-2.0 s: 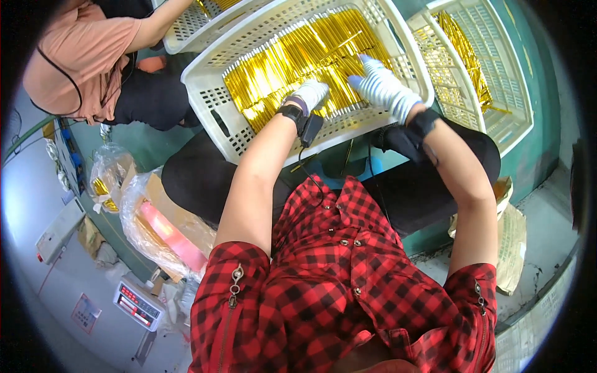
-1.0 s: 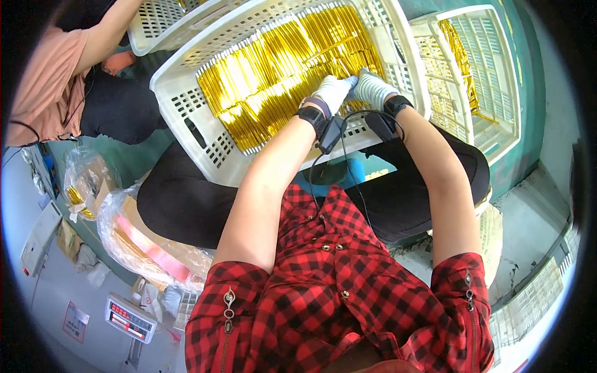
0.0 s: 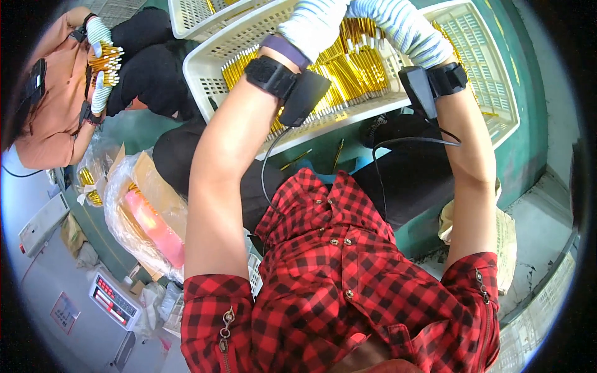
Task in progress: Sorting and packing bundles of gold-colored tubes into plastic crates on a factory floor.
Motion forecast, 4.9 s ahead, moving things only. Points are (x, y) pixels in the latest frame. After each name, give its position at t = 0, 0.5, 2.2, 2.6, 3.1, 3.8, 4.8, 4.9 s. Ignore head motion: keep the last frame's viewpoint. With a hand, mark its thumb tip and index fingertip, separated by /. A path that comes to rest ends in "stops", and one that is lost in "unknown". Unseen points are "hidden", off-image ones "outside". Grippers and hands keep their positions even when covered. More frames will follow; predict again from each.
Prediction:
bundle of gold tubes: (354, 30) (333, 156) (325, 175) (325, 172) (336, 170) (321, 159) stops
left hand: outside (330, 168)/(343, 148) (309, 179)/(325, 159) (311, 176)/(322, 160) (316, 189)/(331, 171) (334, 173)/(330, 131) (319, 168)/(323, 141) (321, 168)/(322, 146)
right hand: (345, 9)/outside (328, 171)/(324, 134) (349, 160)/(337, 155) (347, 158)/(336, 155) (348, 156)/(324, 153) (325, 153)/(318, 136) (326, 170)/(336, 132) (322, 166)/(332, 131)

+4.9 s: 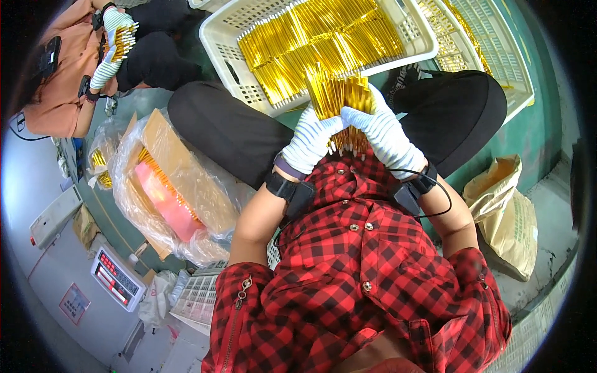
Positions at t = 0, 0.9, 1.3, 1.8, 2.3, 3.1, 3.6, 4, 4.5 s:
bundle of gold tubes: (341, 108) (369, 118) (368, 123) (371, 109) (369, 108) (334, 119) (308, 143) (309, 136) (317, 135)
bundle of gold tubes: hidden (336, 113) (331, 130) (168, 229) (197, 210) (188, 229) (188, 229) (188, 229) hidden
left hand: (344, 118)/(343, 97) (356, 120)/(347, 92) (353, 147)/(350, 119) (167, 222)/(169, 212) (194, 202)/(194, 197) (229, 219)/(213, 197) (202, 215)/(190, 204) (197, 203)/(179, 197) (207, 202)/(203, 191)
right hand: (346, 113)/(353, 82) (358, 113)/(356, 100) (356, 118)/(351, 107) (360, 101)/(362, 98) (357, 101)/(358, 94) (319, 118)/(317, 101) (295, 146)/(292, 127) (299, 139)/(294, 123) (308, 137)/(305, 124)

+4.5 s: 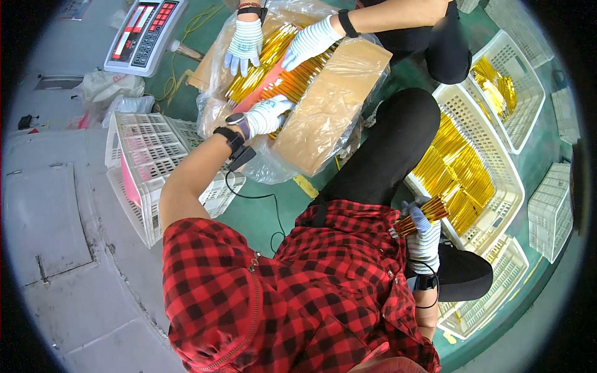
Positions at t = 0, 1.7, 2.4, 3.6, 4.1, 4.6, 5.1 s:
bundle of gold tubes: (420, 217) (273, 104) (272, 108) hidden hidden hidden hidden
left hand: (284, 116)/(293, 108) (278, 89)/(282, 90) (290, 95)/(299, 77) (447, 155)/(458, 132) (406, 145)/(411, 143) (397, 151)/(388, 135) (415, 162)/(408, 156)
right hand: (415, 211)/(418, 202) (425, 196)/(421, 181) (421, 198)/(418, 183) (410, 216)/(409, 202) (441, 177)/(440, 169) (414, 176)/(413, 177) (406, 167)/(412, 169)

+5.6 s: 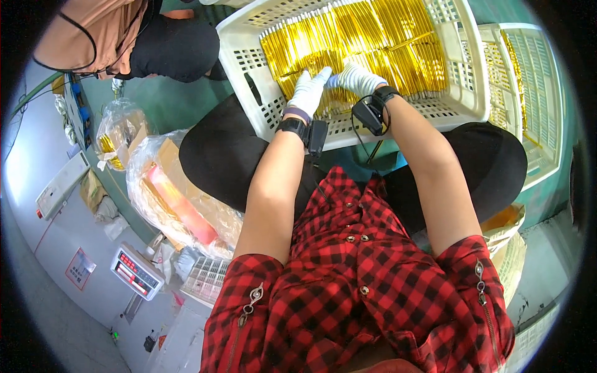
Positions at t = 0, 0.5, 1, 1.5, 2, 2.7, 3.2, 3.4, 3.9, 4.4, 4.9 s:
bundle of gold tubes: (329, 89) (331, 95) (354, 186) (358, 192) (359, 196) (353, 195) (353, 195) (355, 194) (353, 192) (357, 189) (367, 190)
left hand: (322, 70)/(303, 73) (319, 100)/(334, 83) (349, 178)/(360, 158) (355, 191)/(357, 170) (344, 192)/(353, 165) (333, 193)/(347, 172) (338, 191)/(350, 173) (344, 187)/(351, 170) (329, 193)/(342, 182) (330, 189)/(345, 174) (342, 197)/(348, 172)
right hand: (321, 92)/(326, 78) (333, 99)/(324, 84) (351, 194)/(343, 169) (357, 206)/(350, 180) (374, 197)/(360, 182) (373, 197)/(361, 181) unknown

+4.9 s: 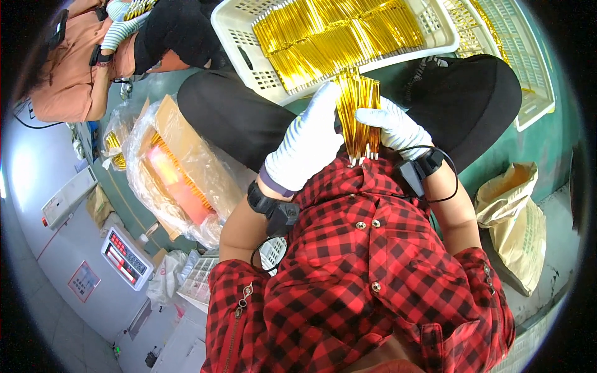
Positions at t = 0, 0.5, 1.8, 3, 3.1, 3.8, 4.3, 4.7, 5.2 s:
bundle of gold tubes: (359, 116) (353, 118) (363, 121) (410, 63) (409, 61) (397, 59) (384, 65) stops
bundle of gold tubes: hidden hidden hidden (156, 227) (159, 225) (199, 206) (197, 213) stops
left hand: (336, 133)/(337, 98) (357, 119)/(354, 90) (360, 110)/(355, 93) (170, 197)/(172, 186) (165, 203)/(167, 198) (203, 191)/(203, 188) (207, 203)/(209, 194) (195, 204)/(205, 196) (184, 198)/(175, 184)
right hand: (360, 113)/(341, 107) (343, 117)/(338, 81) (360, 111)/(363, 94) (379, 60)/(380, 38) (377, 58)/(378, 36) (364, 56)/(364, 37) (353, 63)/(353, 44) (355, 64)/(356, 53) (350, 69)/(348, 41)

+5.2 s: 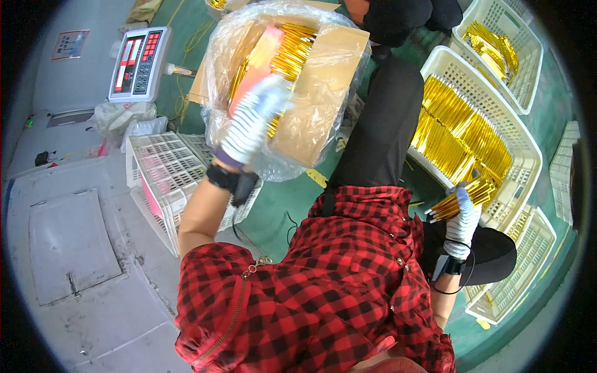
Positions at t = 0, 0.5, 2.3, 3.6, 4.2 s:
bundle of gold tubes: (461, 200) (412, 195) (278, 88) (271, 68) (271, 68)
left hand: (282, 100)/(284, 81) (406, 232)/(414, 160) (283, 77)/(294, 77) (266, 55)/(268, 54) (262, 64)/(243, 56)
right hand: (462, 188)/(472, 172) (406, 185)/(416, 165) (460, 174)/(462, 162) (458, 178)/(460, 167) (454, 178)/(457, 167)

